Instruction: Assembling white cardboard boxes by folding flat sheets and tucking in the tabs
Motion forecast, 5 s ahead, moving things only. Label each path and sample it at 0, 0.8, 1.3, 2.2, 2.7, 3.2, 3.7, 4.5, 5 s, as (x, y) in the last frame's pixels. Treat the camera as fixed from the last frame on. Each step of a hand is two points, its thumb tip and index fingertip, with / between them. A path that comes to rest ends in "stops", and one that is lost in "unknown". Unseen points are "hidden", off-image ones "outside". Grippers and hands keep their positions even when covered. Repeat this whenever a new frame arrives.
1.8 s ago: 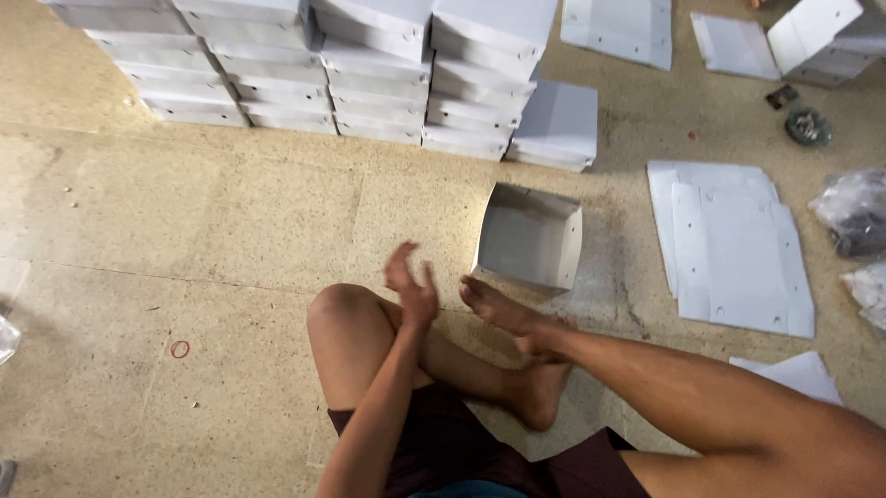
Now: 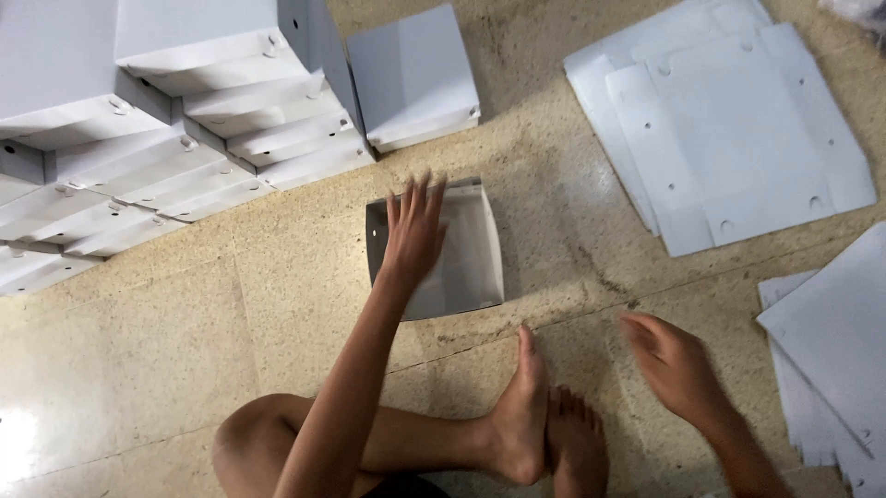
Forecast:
deep cardboard box base with holes: (446, 255) (425, 273) (418, 277) (397, 252) (439, 243) (324, 289) (300, 304) stops
shallow white cardboard lid with grey inside: (844, 329) (844, 329) (844, 329) (844, 329) outside outside (496, 286) (493, 261) (480, 261)
left hand: (443, 231)/(443, 189) (500, 298)/(480, 285) (490, 302)/(490, 293) (438, 246)/(436, 257) (479, 302)/(459, 267) (373, 346)/(375, 317) (465, 380)/(474, 359) (513, 347)/(513, 331) (517, 355)/(522, 338)
right hand: (630, 343)/(625, 325) (512, 305)/(507, 293) (505, 306)/(503, 298) (795, 368)/(834, 345) (867, 384)/(885, 377) outside (560, 325)/(557, 328) (527, 357)/(531, 330) (530, 355)/(536, 330)

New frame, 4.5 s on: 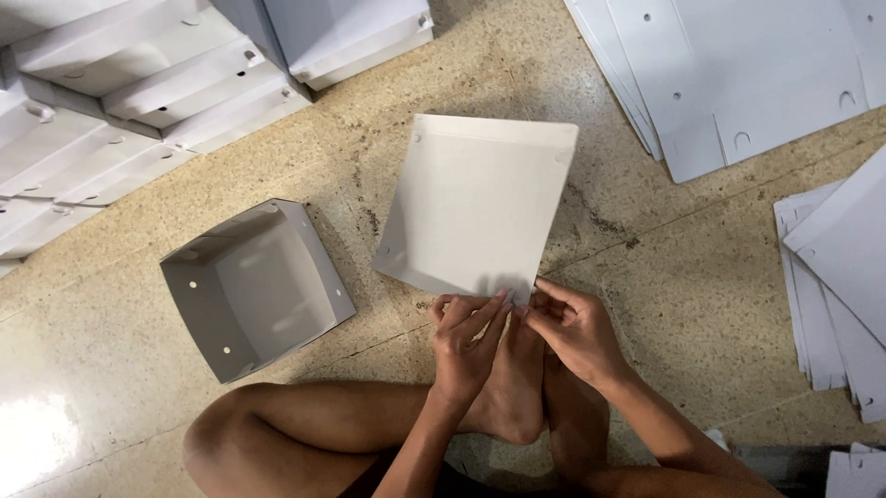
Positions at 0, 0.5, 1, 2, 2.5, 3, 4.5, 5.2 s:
shallow white cardboard lid with grey inside: (476, 210) (452, 213) (428, 246) (427, 250) (424, 249) (466, 311) (468, 330) (463, 331)
left hand: (506, 305)/(505, 288) (510, 313)/(514, 295) (513, 320)/(505, 291) (514, 320)/(516, 310) (509, 313)/(514, 306) (521, 403)/(525, 405) (522, 250)/(516, 222) (522, 265)/(515, 243)
right hand: (521, 313)/(525, 282) (525, 311)/(531, 282) (523, 312)/(530, 277) (525, 317)/(522, 290) (520, 319)/(517, 307) (529, 291)/(528, 254) (550, 263)/(545, 262) (532, 262)/(536, 258)

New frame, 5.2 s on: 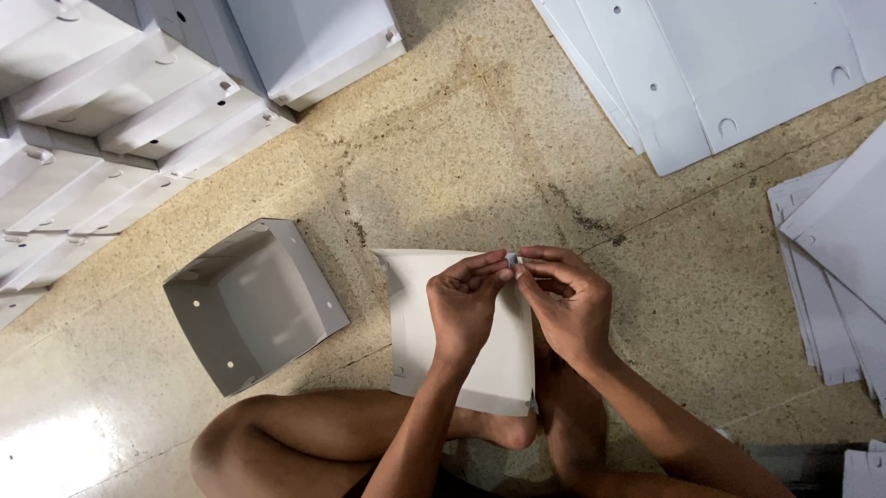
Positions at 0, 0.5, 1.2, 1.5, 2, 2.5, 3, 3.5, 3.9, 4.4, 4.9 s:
shallow white cardboard lid with grey inside: (468, 339) (463, 332) (448, 238) (457, 217) (465, 216) (463, 211) (456, 199) (466, 195) (459, 191) (481, 266) (481, 326)
left hand: (510, 275)/(502, 252) (506, 268)/(492, 238) (536, 289)/(547, 254) (451, 310)/(437, 290) (428, 309)/(427, 312) (425, 297)/(423, 298) (436, 279)/(409, 266) (446, 271)/(417, 259) (436, 267)/(418, 258) (427, 359)/(388, 280) (385, 343)/(366, 275)
right hand: (518, 271)/(521, 267) (515, 294)/(504, 264) (563, 277)/(553, 264) (561, 266)/(554, 256) (558, 269)/(557, 263) (551, 273)/(551, 268) (523, 260)/(535, 224) (527, 254)/(540, 226) (527, 243)/(531, 226) (552, 263)/(560, 188) (575, 337)/(564, 226)

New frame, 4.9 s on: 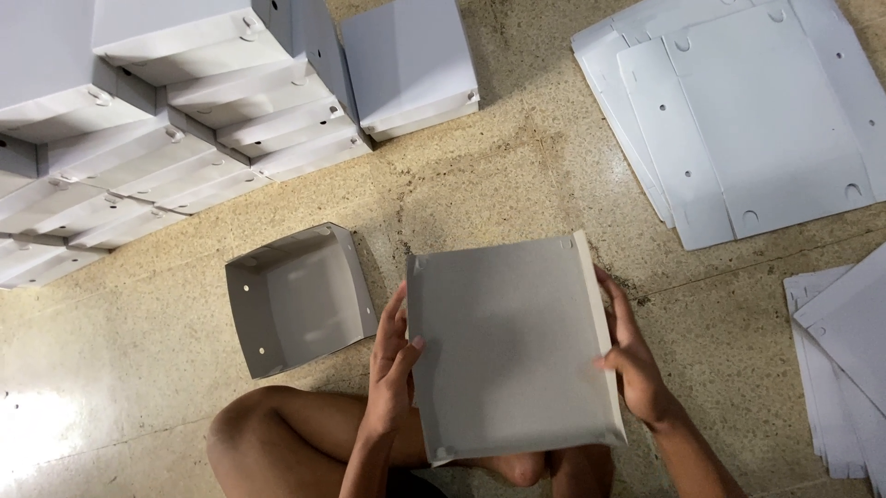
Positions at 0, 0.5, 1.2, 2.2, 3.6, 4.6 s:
shallow white cardboard lid with grey inside: (509, 347) (507, 382) (524, 396) (511, 397) (464, 301) (456, 311)
left hand: (419, 351)/(409, 287) (404, 330)/(421, 302) (415, 308)/(434, 300) (417, 299)/(437, 306) (531, 375)/(526, 348) (530, 362)/(527, 346)
right hand: (596, 369)/(593, 268) (591, 335)/(565, 288) (585, 290)/(561, 284) (580, 304)/(555, 306) (538, 366)/(534, 359) (533, 361)/(539, 351)

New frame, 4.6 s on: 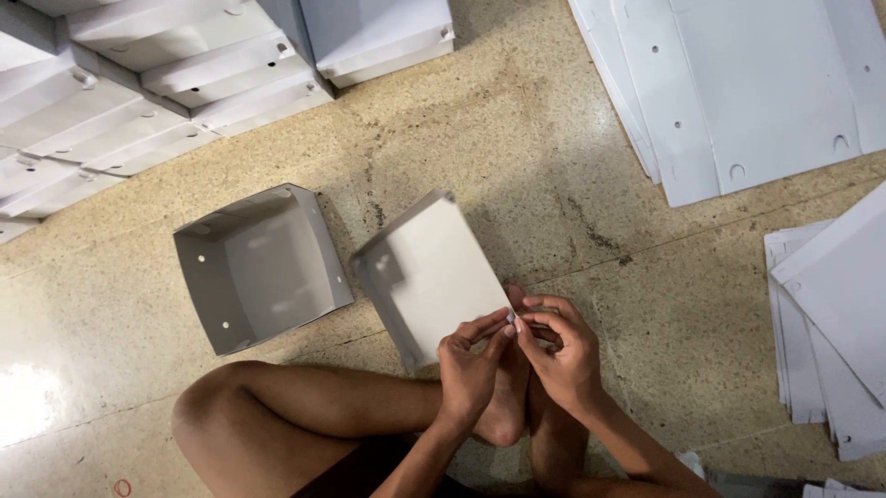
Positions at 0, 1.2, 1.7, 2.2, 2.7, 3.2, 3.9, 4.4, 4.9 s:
shallow white cardboard lid with grey inside: (435, 279) (473, 324) (467, 326) (469, 321) (461, 317) (467, 320) (498, 194) (493, 200) (497, 187)
left hand: (513, 332)/(510, 314) (531, 281)/(530, 277) (535, 301)/(533, 291) (534, 292)/(530, 287) (517, 286)/(519, 282) (536, 296)/(536, 274) (534, 283)/(537, 265) (450, 263)/(425, 235) (435, 238)/(407, 212)
right hand: (516, 330)/(522, 320) (541, 318)/(551, 283) (541, 298)/(546, 283) (542, 285)/(535, 283) (526, 300)/(530, 276) (545, 306)/(532, 281) (557, 277)/(554, 264) (545, 270)/(559, 232) (542, 276)/(551, 260)

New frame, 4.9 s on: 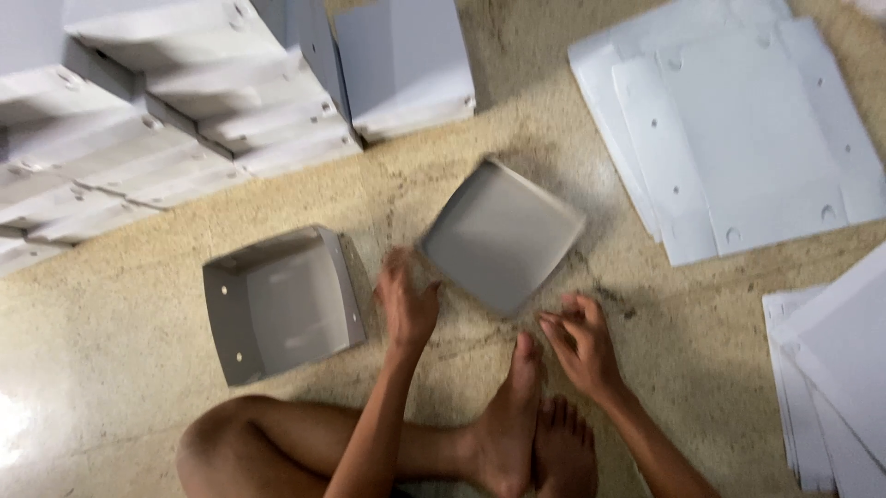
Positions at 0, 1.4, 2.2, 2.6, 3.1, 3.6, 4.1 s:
deep cardboard box base with holes: (284, 304) (284, 304) (311, 294) (363, 307) (370, 354) (379, 335) (325, 280)
shallow white cardboard lid with grey inside: (503, 237) (471, 261) (419, 219) (321, 253) (365, 293) (344, 279) (279, 296)
left hand: (444, 280)/(419, 255) (433, 324)/(409, 300) (320, 337)/(250, 327) (371, 358)/(294, 311) (344, 365)/(297, 316) (350, 370)/(327, 326) (321, 367)/(298, 325)
right hand: (544, 321)/(552, 306) (554, 280)/(554, 269) (452, 224)/(457, 195) (362, 266)/(356, 236) (396, 374)/(385, 332) (395, 352)/(398, 272) (376, 339)/(337, 305)

